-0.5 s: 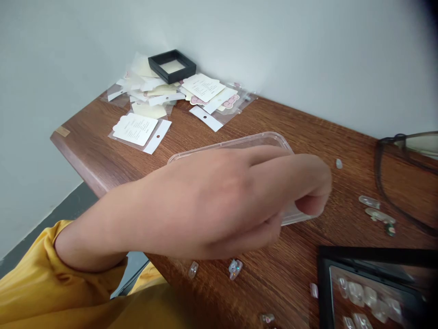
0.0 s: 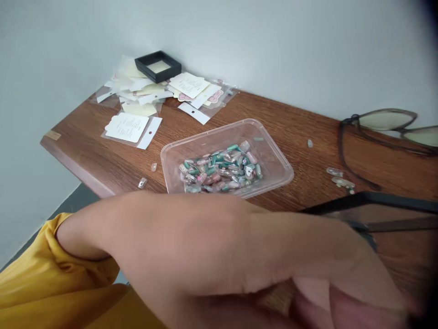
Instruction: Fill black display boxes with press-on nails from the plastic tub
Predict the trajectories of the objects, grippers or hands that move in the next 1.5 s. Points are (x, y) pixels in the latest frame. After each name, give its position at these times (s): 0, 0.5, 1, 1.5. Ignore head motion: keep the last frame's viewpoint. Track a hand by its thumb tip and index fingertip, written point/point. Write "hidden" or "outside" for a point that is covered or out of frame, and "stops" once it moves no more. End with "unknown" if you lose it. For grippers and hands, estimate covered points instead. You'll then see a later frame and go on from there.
clear glittery press-on nail: hidden hidden outside (367, 290)

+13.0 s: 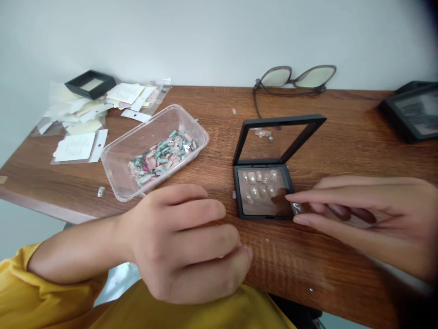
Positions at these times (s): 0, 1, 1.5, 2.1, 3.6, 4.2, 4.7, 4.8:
black hinged display box: (265, 178) (265, 178) (276, 186) (255, 197) (225, 161) (88, 131) (97, 130) (97, 130)
black hinged display box: (415, 114) (415, 114) (415, 114) (415, 114) (415, 114) (415, 114) (427, 107) (396, 108)
clear glittery press-on nail: (296, 207) (276, 192) (276, 192) (276, 192) hidden hidden hidden hidden
left hand: (236, 248)/(235, 252) (233, 243)/(248, 235) (235, 254)/(248, 214) (222, 217)/(219, 215) (199, 186)/(219, 174) (90, 133)/(87, 128) (44, 115)/(70, 109) (19, 113)/(31, 84)
right hand: (296, 212)/(287, 200) (330, 151)/(340, 131) (322, 134)/(307, 135) (315, 212)/(286, 182) (323, 176)/(340, 118) (363, 122)/outside (377, 123)/(404, 112) (368, 123)/(392, 115)

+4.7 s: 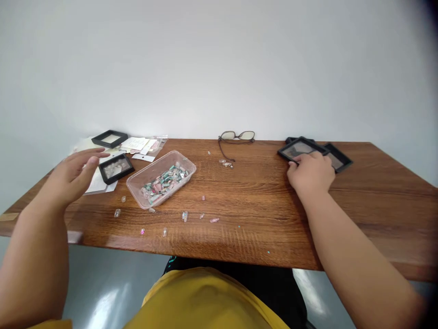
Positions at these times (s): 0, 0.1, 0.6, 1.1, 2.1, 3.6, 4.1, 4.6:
black hinged display box: (301, 150) (287, 151) (269, 178) (264, 176) (266, 180) (257, 176) (264, 186) (266, 187)
left hand: (103, 160)/(110, 156) (111, 160)/(117, 147) (258, 180)/(279, 176) (285, 185)/(273, 173) (273, 193)/(261, 194) (260, 182)/(259, 186) (267, 193)/(261, 201) (282, 209)/(258, 204)
right hand: (283, 158)/(292, 153) (276, 158)/(285, 154) (309, 171)/(303, 172) (303, 149)/(280, 161) (277, 168)/(268, 176) unknown

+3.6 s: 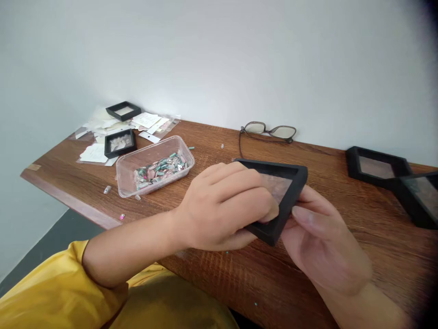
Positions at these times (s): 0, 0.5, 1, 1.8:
black hinged display box: (269, 196) (275, 214) (277, 219) (276, 199)
left hand: (266, 212)/(261, 220) (272, 234)/(254, 245) (289, 268)/(248, 248) (285, 247)/(250, 231)

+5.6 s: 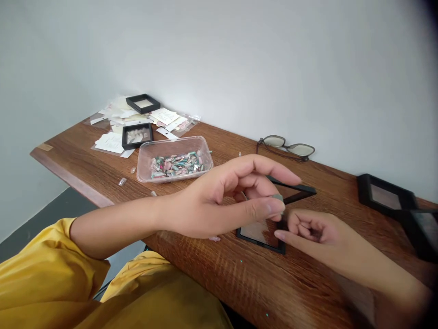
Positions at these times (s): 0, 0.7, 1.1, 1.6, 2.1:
black hinged display box: (267, 224) (271, 206) stops
green press-on nail: (278, 198) (268, 221) (267, 220) (264, 226) (271, 210)
left hand: (290, 211)/(295, 189) (280, 239)/(275, 205) (277, 232)/(270, 204) (272, 223)/(276, 200) (274, 236)/(266, 213)
right hand: (274, 230)/(305, 243) (266, 232)/(267, 214) (269, 228)/(261, 216) unknown

